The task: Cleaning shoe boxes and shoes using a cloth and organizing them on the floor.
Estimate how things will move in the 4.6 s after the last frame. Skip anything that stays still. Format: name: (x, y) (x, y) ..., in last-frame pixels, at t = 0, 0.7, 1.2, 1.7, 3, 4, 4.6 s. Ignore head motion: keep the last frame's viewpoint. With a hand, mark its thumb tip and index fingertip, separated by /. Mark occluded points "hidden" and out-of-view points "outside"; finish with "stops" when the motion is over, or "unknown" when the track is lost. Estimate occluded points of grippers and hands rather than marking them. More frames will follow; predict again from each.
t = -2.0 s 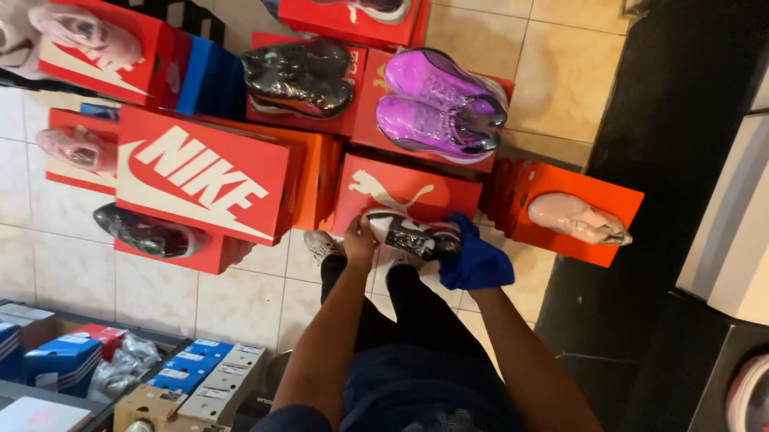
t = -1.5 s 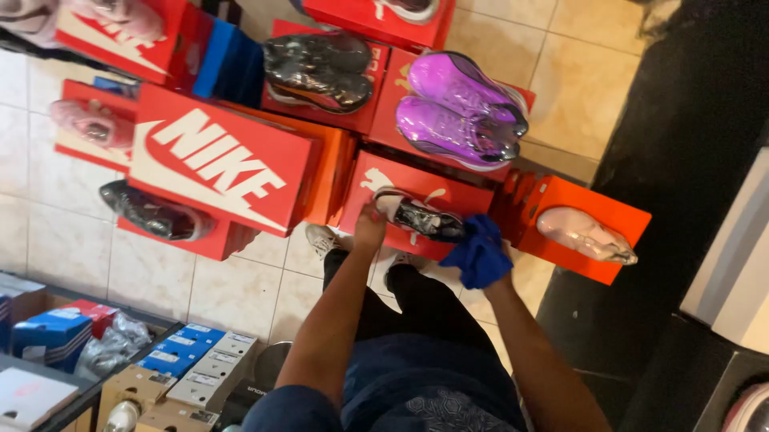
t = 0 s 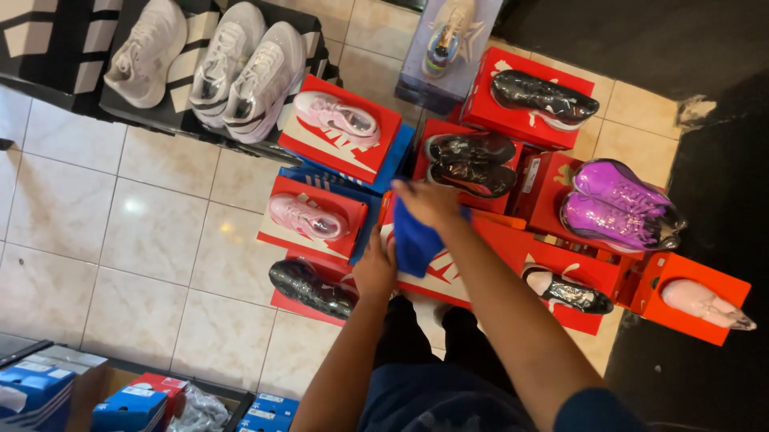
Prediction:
blue cloth: (417, 236) (427, 237) (447, 242) (502, 270) (445, 287) (365, 262) (386, 265)
left hand: (393, 237)/(377, 225) (388, 234)/(385, 215) (391, 232)/(391, 212) (411, 243)/(391, 216) (416, 239)/(395, 213) (372, 273)/(353, 246) (386, 229)/(384, 223)
right hand: (401, 180)/(408, 191) (400, 242)/(413, 216) (416, 241)/(427, 211) (516, 244)/(547, 224) (472, 264)/(461, 271) (482, 263)/(518, 241) (481, 261)/(540, 231)

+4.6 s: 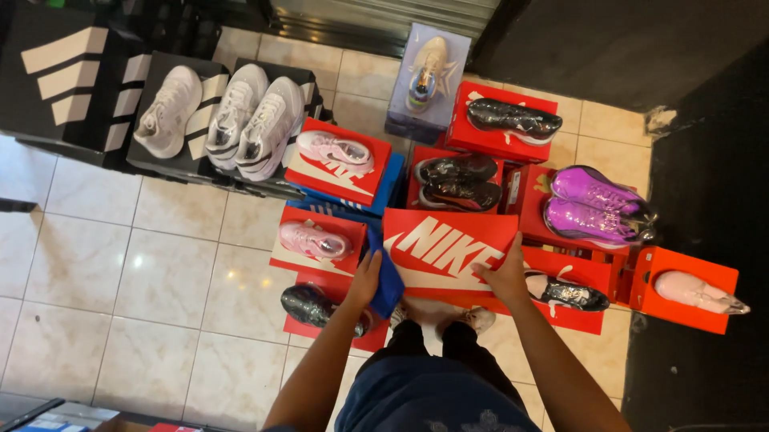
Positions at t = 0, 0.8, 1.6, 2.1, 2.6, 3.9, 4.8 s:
blue cloth: (384, 278) (382, 288) (379, 282) (453, 224) (438, 205) (440, 201) (417, 199)
large red Nike shoe box: (451, 253) (452, 266) (469, 318) (479, 295) (464, 281) (463, 276) (468, 286)
left hand: (381, 243)/(379, 240) (383, 255)/(377, 251) (368, 256)/(381, 259) (464, 223)/(436, 203) (469, 228)/(456, 199) (460, 216)/(452, 191) (438, 212)/(433, 189)
right hand: (471, 265)/(522, 234) (473, 271)/(518, 235) (556, 275)/(542, 249) (513, 260)/(515, 242) (508, 257)/(509, 242) (507, 253)/(505, 238) (509, 254)/(513, 236)

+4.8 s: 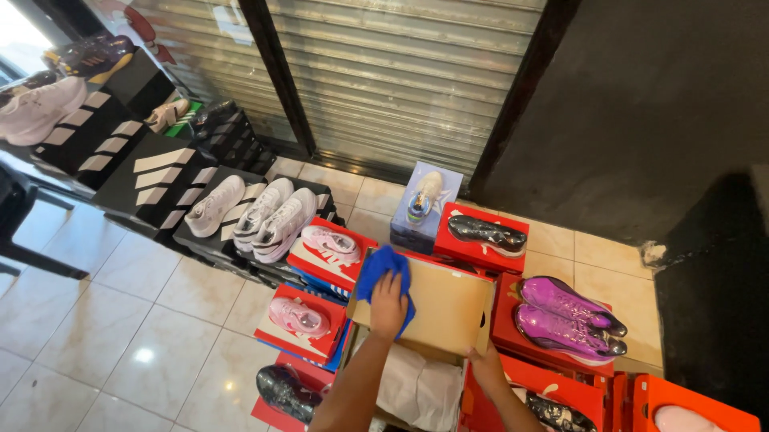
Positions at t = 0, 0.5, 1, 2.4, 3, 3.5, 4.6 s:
blue cloth: (384, 281) (256, 376) (300, 369) (426, 382) (408, 364) (396, 363) outside
large red Nike shoe box: (411, 355) (409, 363) (409, 354) (395, 358) (404, 368) (395, 369) outside
left hand: (402, 295)/(398, 273) (236, 335)/(263, 347) (319, 344)/(324, 338) (393, 370)/(391, 352) (366, 332)/(346, 313) (350, 359)/(332, 356) (439, 402)/(441, 370)
right hand: (467, 345)/(473, 330) (482, 364)/(485, 361) (488, 327)/(489, 320) (447, 365)/(466, 349) (463, 367)/(481, 359) (373, 414)/(367, 381) outside

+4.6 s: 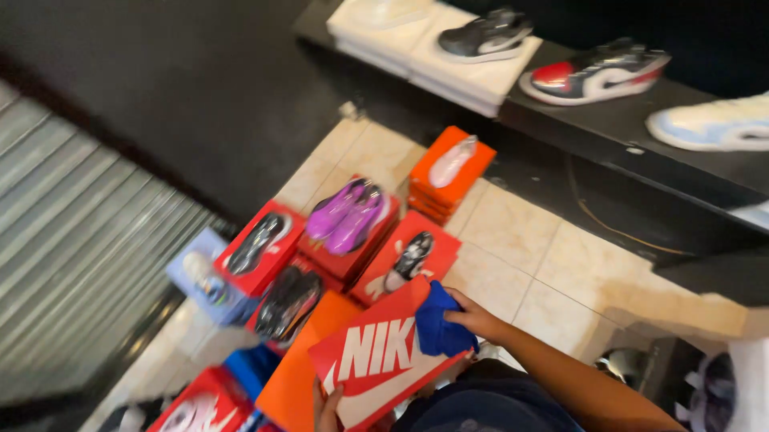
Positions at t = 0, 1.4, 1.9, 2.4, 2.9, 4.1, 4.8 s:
black and white sneaker: (408, 260) (408, 260) (408, 260) (399, 279) (410, 252) (397, 274) (423, 248)
blue cloth: (442, 322) (516, 293) (491, 271) (436, 243) (452, 237) (442, 251) (376, 330)
large red Nike shoe box: (387, 355) (432, 300) (417, 302) (425, 314) (425, 297) (407, 282) (418, 261)
left hand: (341, 383)/(324, 364) (382, 309)/(369, 291) (377, 324)/(364, 322) (398, 347)/(385, 351) (398, 321)/(376, 334) (377, 304)/(364, 307) (344, 421)/(332, 421)
right hand: (442, 313)/(435, 289) (523, 277)/(512, 260) (476, 257)/(470, 259) (421, 272)/(394, 256) (429, 247)/(419, 235) (417, 264)/(400, 249) (359, 337)/(333, 313)

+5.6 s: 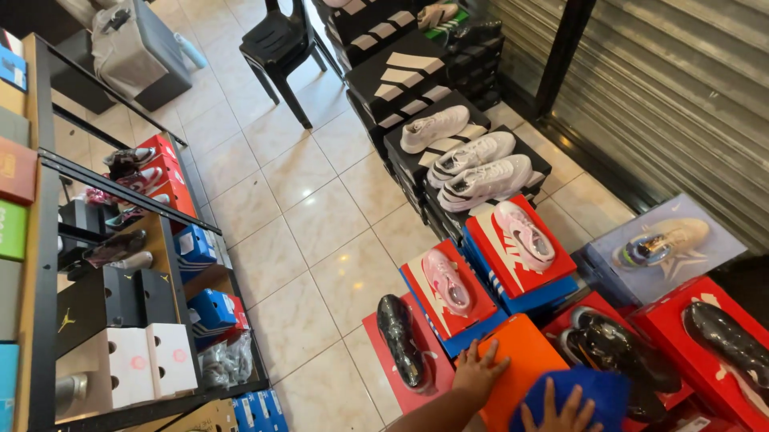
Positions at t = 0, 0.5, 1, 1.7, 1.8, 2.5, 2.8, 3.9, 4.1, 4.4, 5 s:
blue cloth: (577, 398) (600, 415) (605, 431) (587, 417) (561, 412) (604, 419) (579, 380) (615, 413) (550, 373) (594, 409) outside
left hand: (488, 383)/(511, 359) (485, 380)/(513, 359) (485, 367)/(508, 355) (527, 355)/(520, 338) (525, 353)/(520, 341) (524, 351)/(519, 340) stops
right hand: (522, 405)/(549, 381) (538, 408)/(570, 386) (548, 419)/(582, 402) (538, 414)/(569, 399) (516, 422)/(539, 397) (600, 391)/(609, 389) (584, 350)/(583, 355) (611, 378)/(603, 385) (557, 350)/(566, 342) (600, 377)/(598, 387) (633, 408)/(618, 416)

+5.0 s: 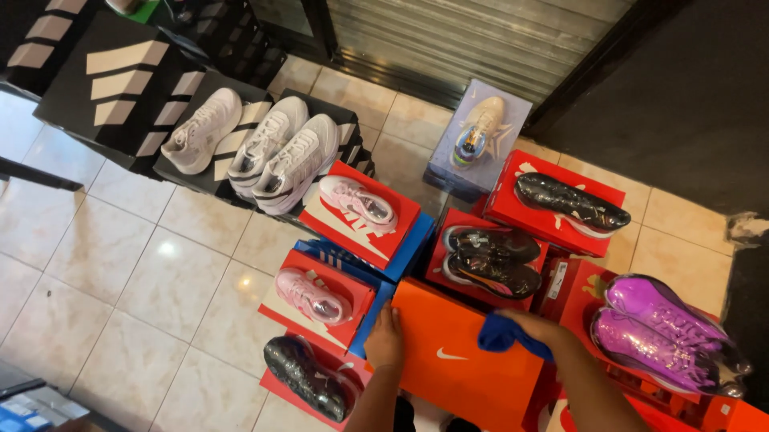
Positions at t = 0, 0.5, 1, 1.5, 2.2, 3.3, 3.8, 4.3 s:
blue cloth: (509, 335) (515, 340) (447, 319) (437, 332) (494, 426) (387, 376) (406, 372) (431, 366)
orange shoe box with white swoosh: (463, 355) (463, 355) (463, 355) (463, 355) (459, 350) (464, 360) (465, 362) (458, 376)
left hand: (396, 310)/(390, 301) (395, 315)/(385, 302) (396, 314)/(387, 302) (398, 313)/(393, 301) (406, 312)/(391, 297) (399, 315)/(394, 301) (408, 325)/(395, 307) (415, 394)/(422, 363)
right hand: (495, 305)/(489, 319) (505, 312)/(501, 316) (423, 340)/(425, 309) (405, 361)/(411, 330) (513, 410)/(523, 401) (394, 372)/(388, 362) unknown

